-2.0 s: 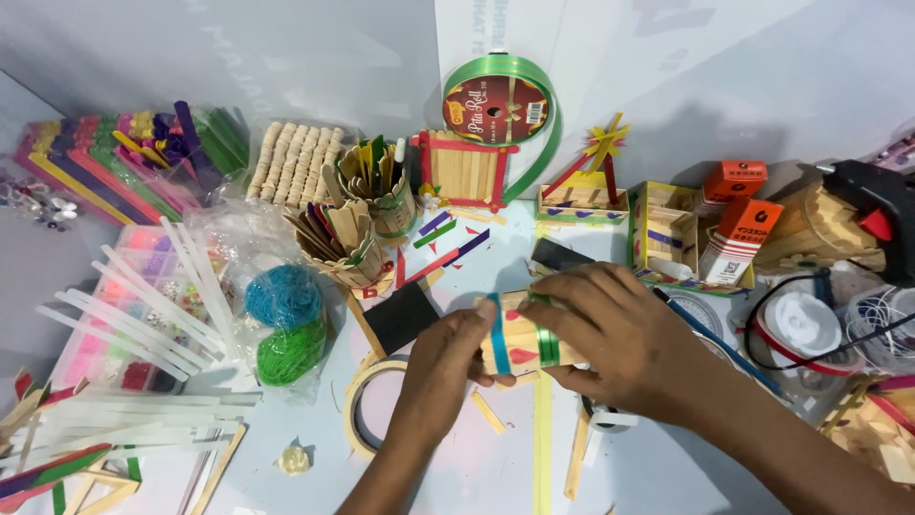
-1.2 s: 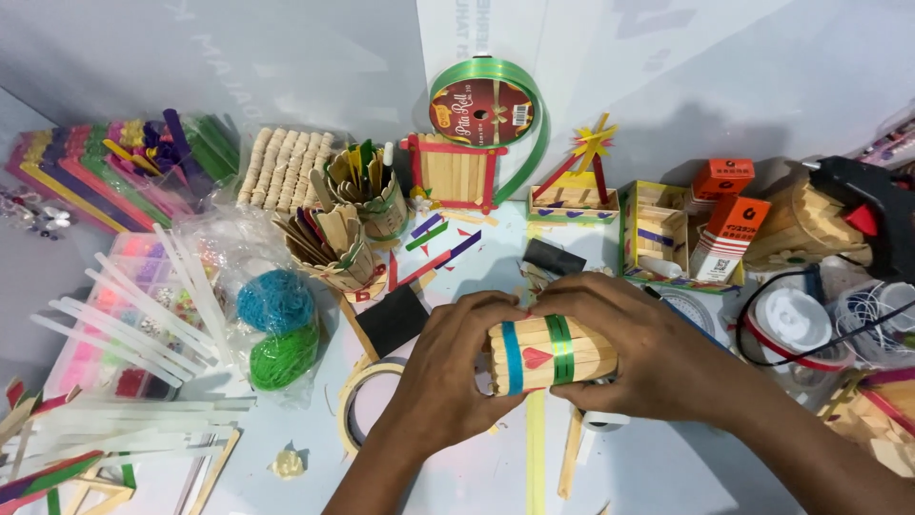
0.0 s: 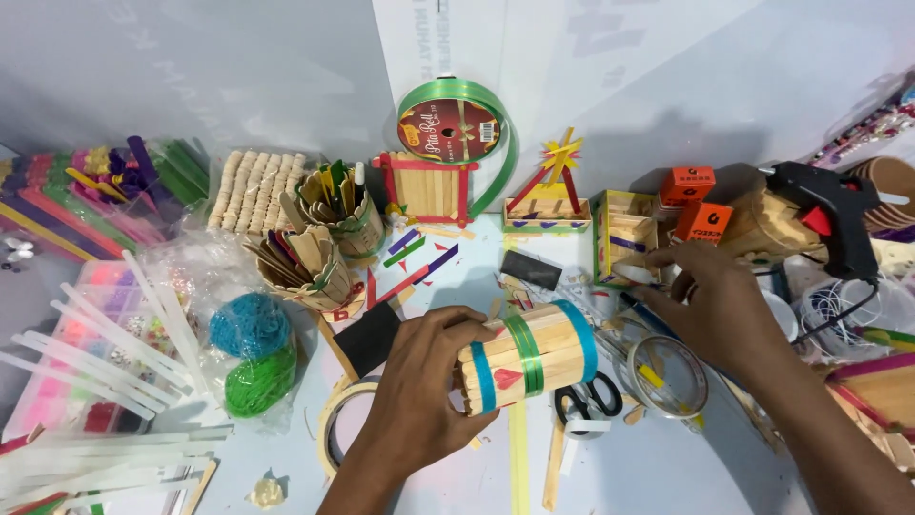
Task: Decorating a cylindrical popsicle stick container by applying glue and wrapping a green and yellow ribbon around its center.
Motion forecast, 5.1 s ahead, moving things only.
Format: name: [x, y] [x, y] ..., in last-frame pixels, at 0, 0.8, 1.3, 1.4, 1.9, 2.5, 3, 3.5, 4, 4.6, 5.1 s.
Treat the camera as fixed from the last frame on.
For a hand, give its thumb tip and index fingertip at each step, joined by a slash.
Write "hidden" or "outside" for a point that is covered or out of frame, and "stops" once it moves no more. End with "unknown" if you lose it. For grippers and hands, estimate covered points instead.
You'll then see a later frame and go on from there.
cylindrical popsicle stick container with blue and green bands: [528, 356] [534, 364] [537, 374] [536, 374] [534, 369] [532, 369] [531, 369] [533, 366] [535, 366] [536, 364] [539, 375]
small white glue bottle: [636, 272] [619, 296] [577, 324] [572, 328] [568, 333] [568, 335] [567, 336] [578, 331] [579, 335] [584, 317] [533, 313]
left hand: [499, 406]/[489, 330] [509, 412]/[499, 338] [515, 414]/[502, 342] [514, 410]/[502, 337] [516, 407]/[500, 337] [519, 407]/[500, 336] [519, 405]/[501, 337] [518, 405]/[498, 334] [505, 405]/[504, 336] [514, 396]/[508, 341] [519, 409]/[508, 347]
right hand: [639, 295]/[644, 264] [629, 302]/[607, 291] [588, 337]/[562, 309] [588, 339]/[564, 308] [586, 348]/[564, 318] [592, 351]/[565, 322] [590, 353]/[562, 323] [597, 348]/[572, 314] [583, 354]/[565, 317] [587, 335]/[578, 302] [538, 330]/[525, 283]

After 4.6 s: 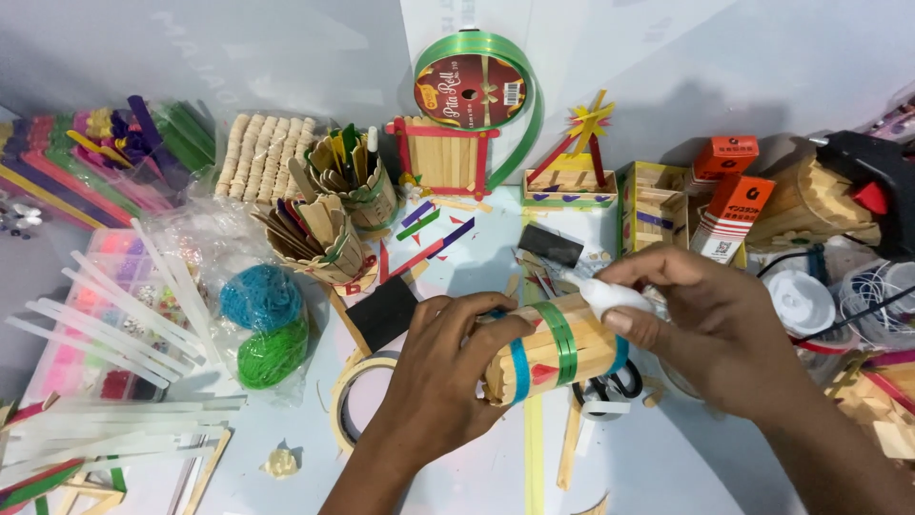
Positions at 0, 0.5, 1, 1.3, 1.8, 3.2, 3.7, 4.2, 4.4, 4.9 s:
small white glue bottle: [612, 299] [558, 293] [557, 298] [558, 293] [555, 294] [555, 288] [591, 253] [619, 248] [610, 260] [595, 325]
right hand: [614, 317]/[605, 282] [562, 311]/[549, 261] [561, 313]/[546, 274] [564, 311]/[552, 272] [559, 312]/[542, 270] [556, 302]/[546, 251] [589, 273]/[592, 229] [623, 271]/[640, 218] [610, 283]/[624, 241] [589, 340]/[573, 297]

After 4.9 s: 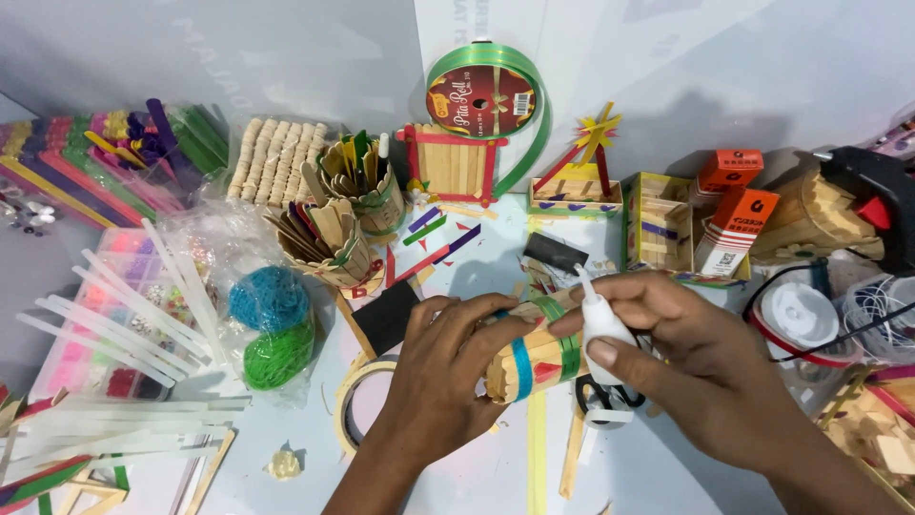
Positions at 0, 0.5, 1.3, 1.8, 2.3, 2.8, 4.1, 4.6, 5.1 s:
small white glue bottle: [603, 332] [592, 326] [615, 316] [609, 325] [604, 323] [627, 315] [560, 296] stops
right hand: [597, 346]/[581, 304] [585, 333]/[563, 302] [610, 344]/[592, 287] [619, 346]/[594, 306] [615, 340]/[591, 306] [620, 337]/[610, 294] [565, 303]/[562, 271] stops

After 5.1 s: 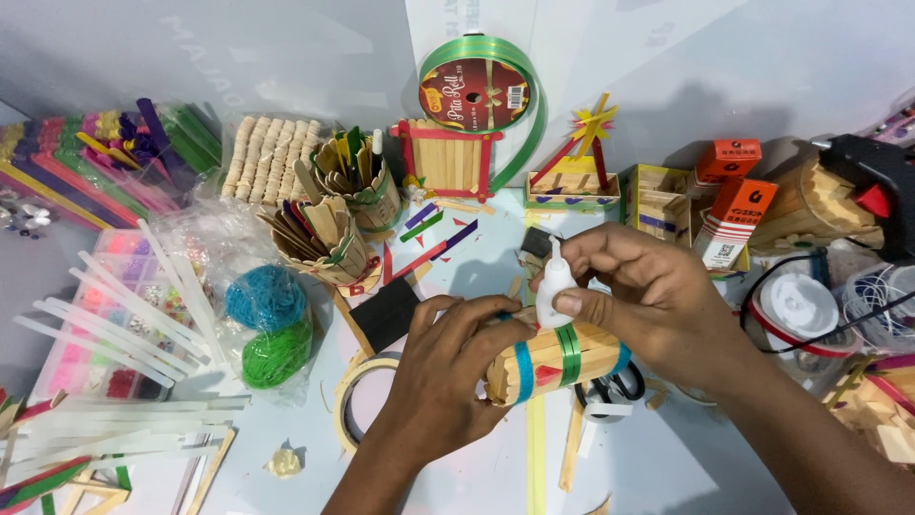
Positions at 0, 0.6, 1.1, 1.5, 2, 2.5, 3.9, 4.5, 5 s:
cylindrical popsicle stick container with blue and green bands: [562, 353] [563, 355] [560, 352] [561, 352] [561, 344] [562, 344] [536, 333] [531, 325] [532, 323]
small white glue bottle: [555, 292] [556, 296] [557, 287] [563, 286] [684, 220] [667, 260] stops
left hand: [535, 372]/[528, 328] [532, 370]/[529, 331] [532, 371]/[526, 327] [532, 370]/[526, 328] [529, 372]/[522, 322] [528, 375]/[523, 316] [514, 353]/[484, 264] [502, 353]/[468, 256] [503, 349]/[472, 260]
right hand: [562, 298]/[556, 269] [564, 303]/[555, 268] [564, 297]/[563, 264] [571, 296]/[573, 262] [681, 229]/[697, 209] [668, 248]/[700, 194] [535, 368]/[541, 300] [524, 366]/[535, 288] [521, 367]/[537, 286]

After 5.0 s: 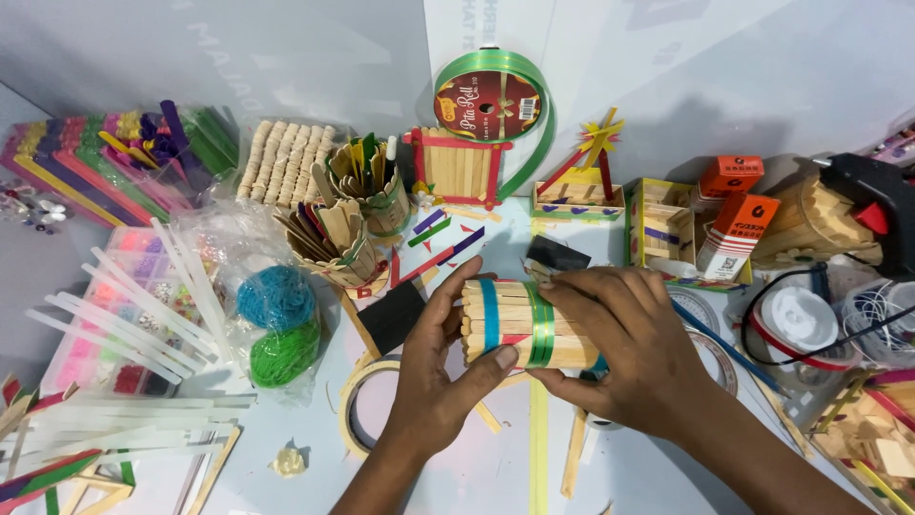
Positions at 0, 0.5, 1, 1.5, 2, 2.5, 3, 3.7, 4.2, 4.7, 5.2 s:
cylindrical popsicle stick container with blue and green bands: [539, 325] [474, 303] [467, 313] [445, 327] [468, 342] [495, 358] [497, 354] [492, 353] [497, 356] stops
small red teardrop-shaped piece: hidden [528, 361] [526, 363] [523, 364] [525, 352] [527, 332] [507, 331] [504, 329] [512, 336] [508, 341] [514, 344]
left hand: [511, 348]/[481, 262] [443, 319]/[398, 244] [434, 313]/[396, 241] [417, 307]/[395, 244] [448, 309]/[437, 247] [481, 314]/[472, 257] [485, 313]/[471, 254] [511, 341]/[475, 255] [514, 359]/[483, 257] [513, 351]/[483, 255] [519, 356]/[489, 258]
right hand: [527, 368]/[545, 289] [593, 294]/[578, 259] [536, 358]/[542, 361] [533, 357]/[516, 353] [543, 371]/[548, 370] [541, 337]/[522, 337] [527, 325]/[507, 330] [517, 336]/[509, 321] [531, 344]/[520, 332] [527, 349]/[516, 334] [527, 351]/[527, 345]

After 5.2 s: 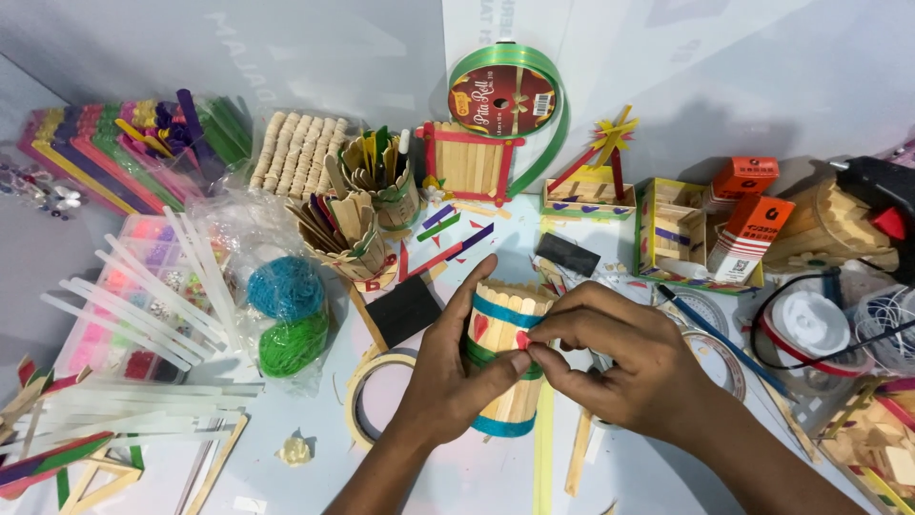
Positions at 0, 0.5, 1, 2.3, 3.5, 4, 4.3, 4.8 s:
cylindrical popsicle stick container with blue and green bands: [506, 359] [503, 360] [501, 358] [503, 362] [512, 333] [527, 318] stops
small red teardrop-shaped piece: [522, 340] [522, 342] [522, 343] [507, 331] [508, 293] [521, 278] stops
left hand: [526, 353]/[497, 254] [525, 355]/[500, 256] [521, 354]/[498, 254] [493, 324]/[510, 272] [487, 319]/[490, 268] [535, 386]/[514, 276] [535, 377]/[527, 290] [537, 375]/[521, 284]
right hand: [534, 348]/[534, 342] [531, 355]/[532, 337] [529, 351]/[531, 332] [541, 363]/[518, 329] [524, 365]/[510, 289] [541, 340]/[531, 273] [543, 326]/[544, 278] [539, 325]/[537, 279]

